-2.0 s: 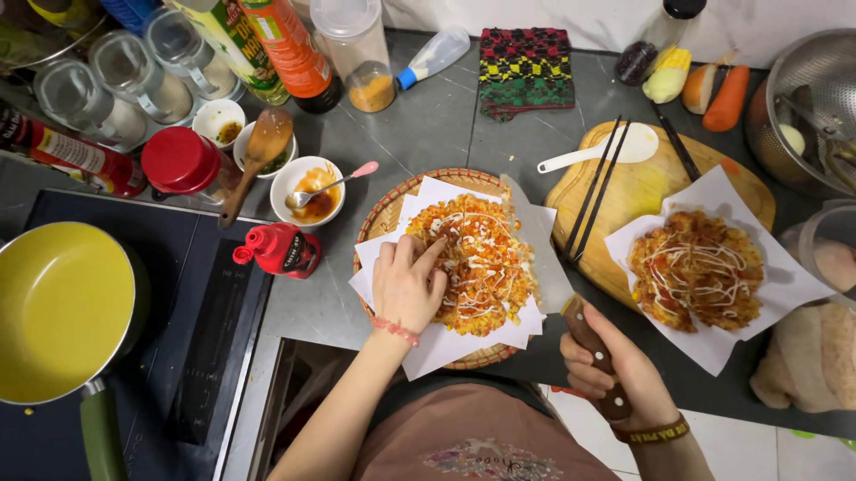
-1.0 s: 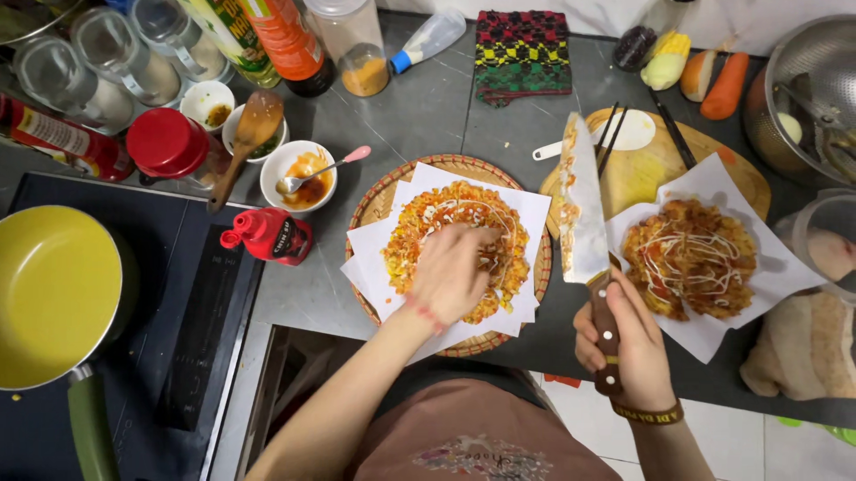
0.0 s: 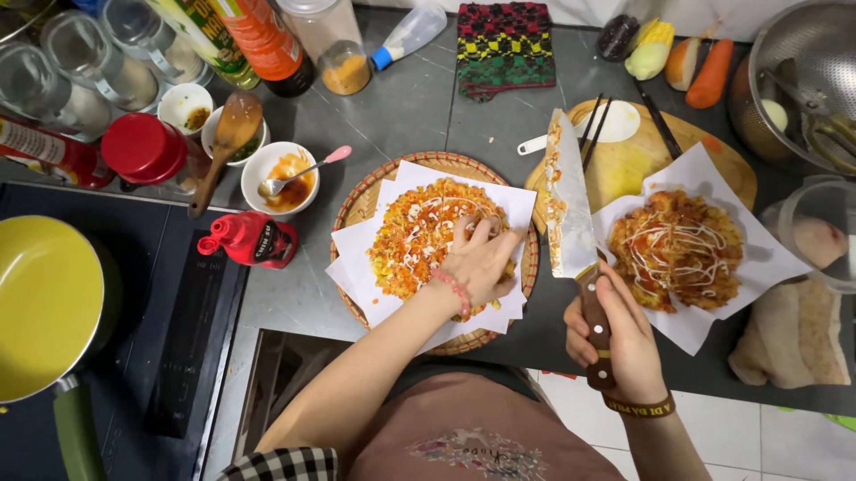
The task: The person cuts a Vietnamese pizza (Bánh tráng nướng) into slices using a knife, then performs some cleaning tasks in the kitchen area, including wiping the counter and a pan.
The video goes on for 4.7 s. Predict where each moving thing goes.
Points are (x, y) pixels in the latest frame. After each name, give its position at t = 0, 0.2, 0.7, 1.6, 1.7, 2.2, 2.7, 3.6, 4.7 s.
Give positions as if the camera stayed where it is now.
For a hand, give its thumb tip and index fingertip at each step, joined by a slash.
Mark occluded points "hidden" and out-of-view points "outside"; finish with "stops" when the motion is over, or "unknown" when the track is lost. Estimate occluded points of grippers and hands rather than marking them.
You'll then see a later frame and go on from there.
wooden-handled kitchen knife: (579, 247) (579, 247) (575, 248) (575, 249) (574, 248) (572, 249) (569, 248) (567, 249) (634, 328)
left hand: (513, 280)/(521, 234) (507, 302)/(517, 252) (490, 302)/(493, 257) (486, 280)/(470, 241) (492, 285)/(473, 241) (486, 287)/(471, 240) (495, 296)/(479, 243) (509, 297)/(484, 223) (492, 313)/(488, 263)
right hand: (600, 283)/(587, 253) (601, 282)/(588, 252) (596, 284)/(583, 251) (597, 284)/(585, 251) (594, 282)/(581, 248) (592, 281)/(575, 252) (592, 281)/(581, 246) (589, 280)/(571, 257) (654, 343)/(613, 307)

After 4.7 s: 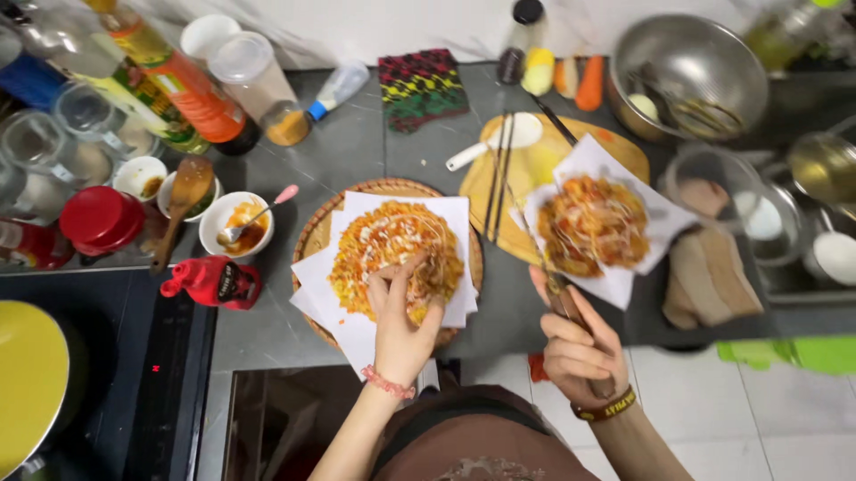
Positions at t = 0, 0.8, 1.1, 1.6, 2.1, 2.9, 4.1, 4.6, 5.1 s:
wooden-handled kitchen knife: (552, 283) outside outside outside outside stops
left hand: (438, 298)/(426, 257) (618, 376)/(626, 324) outside outside outside outside (843, 248)/(813, 229) (811, 235)/(800, 203) (834, 237)/(815, 228)
right hand: (573, 294)/(533, 270) outside outside outside (843, 205)/(833, 211) outside outside outside outside/(839, 212)

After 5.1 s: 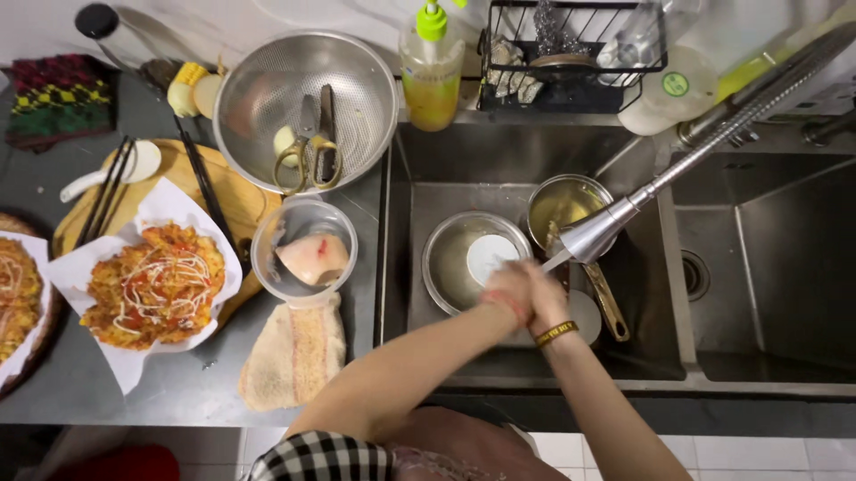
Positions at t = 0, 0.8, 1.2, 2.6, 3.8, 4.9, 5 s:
beige dish cloth: (294, 354) (294, 354) (294, 354) (322, 346) (316, 341) (303, 347) (303, 347)
left hand: (533, 289)/(528, 275) (556, 281)/(552, 274) (488, 343)/(518, 298) (329, 371)/(293, 342) (313, 372)/(295, 339) outside/(4, 444) outside
right hand: (541, 255)/(526, 264) (767, 124)/(739, 135) (636, 269)/(638, 254) (328, 326)/(312, 325) (315, 375)/(290, 340) (80, 391)/(85, 380) (72, 386)/(75, 374)

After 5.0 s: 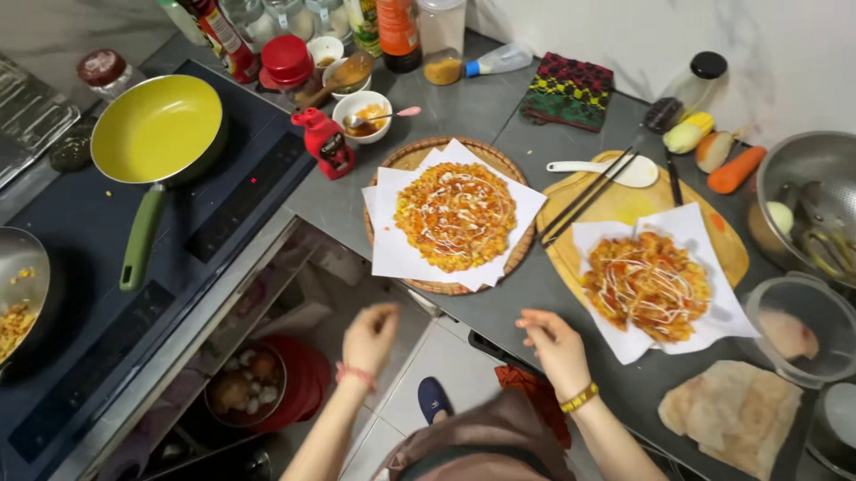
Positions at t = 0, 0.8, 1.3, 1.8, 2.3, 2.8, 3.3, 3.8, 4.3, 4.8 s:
left hand: (394, 317)/(398, 309) (386, 233)/(383, 237) (400, 175)/(394, 173) (406, 165)/(409, 166) (386, 230)/(382, 226) (384, 228)/(381, 222) (389, 234)/(381, 231) (386, 227)/(377, 226) (511, 278)/(502, 275) (737, 457)/(761, 454)
right hand: (531, 326)/(523, 316) (528, 291)/(517, 287) (520, 291)/(511, 286) (527, 292)/(520, 286) (473, 252)/(469, 243) (453, 254)/(449, 245) (530, 168)/(530, 167) (537, 169)/(545, 168) (505, 284)/(518, 275) (758, 448)/(760, 438)

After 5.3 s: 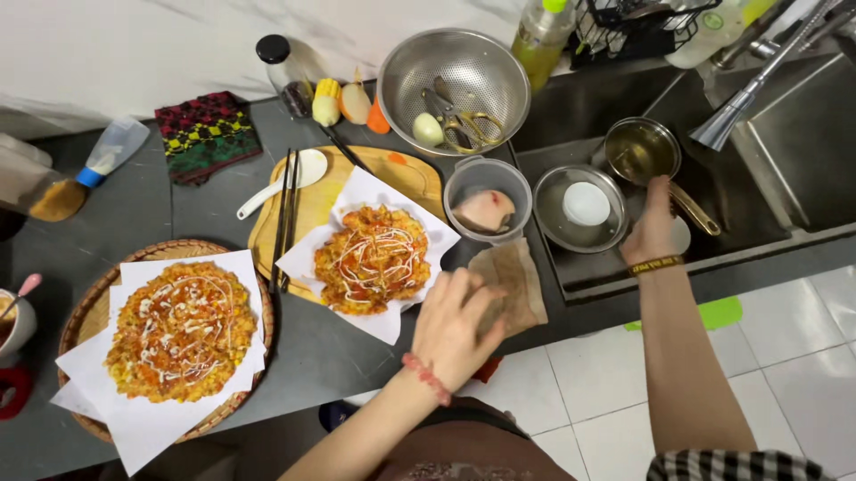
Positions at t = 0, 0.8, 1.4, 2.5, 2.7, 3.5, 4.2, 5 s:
beige dish cloth: (508, 286) (501, 292) (495, 282) stops
left hand: (503, 317)/(502, 296) (461, 364)/(464, 348) (485, 326)/(489, 310) (490, 331)/(490, 326) (487, 341)/(492, 325) (244, 203)/(253, 197) (259, 195)/(265, 187) (287, 221)/(279, 211)
right hand: (670, 174)/(654, 186) (530, 258)/(542, 232) (497, 266)/(520, 243) (510, 252)/(537, 233) (537, 243)/(567, 228) (393, 192)/(387, 161) (349, 197)/(336, 165) (328, 211)/(310, 186)

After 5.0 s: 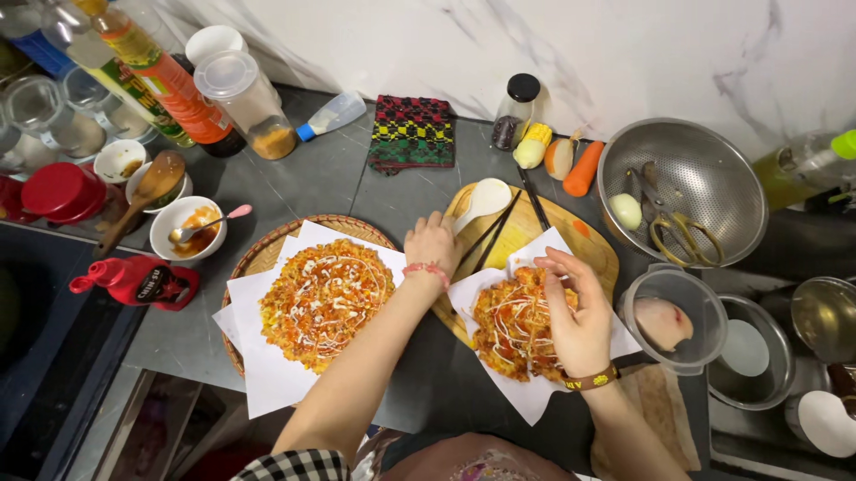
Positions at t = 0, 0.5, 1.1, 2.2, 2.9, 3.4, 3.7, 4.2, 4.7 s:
white plastic rice spoon: (476, 207) (480, 215) (480, 209) (553, 196) (854, 423) (727, 346) (728, 355) stops
pair of black chopsticks: (491, 234) (490, 224) (503, 229) (533, 229) outside (727, 372) (722, 359) (746, 370) (746, 370)
left hand: (454, 241)/(450, 228) (475, 252)/(457, 232) (473, 235)/(463, 229) (532, 232)/(521, 232) outside/(841, 447) (752, 456)/(744, 428) outside/(743, 467) (520, 411)/(521, 414) (468, 390)/(473, 389)
right hand: (550, 278)/(549, 249) (553, 279)/(552, 251) (553, 279)/(552, 254) (570, 265)/(540, 254) (816, 404)/(800, 395) (718, 348)/(723, 361) (739, 346)/(750, 342) (637, 399)/(620, 394) (585, 375)/(581, 379)

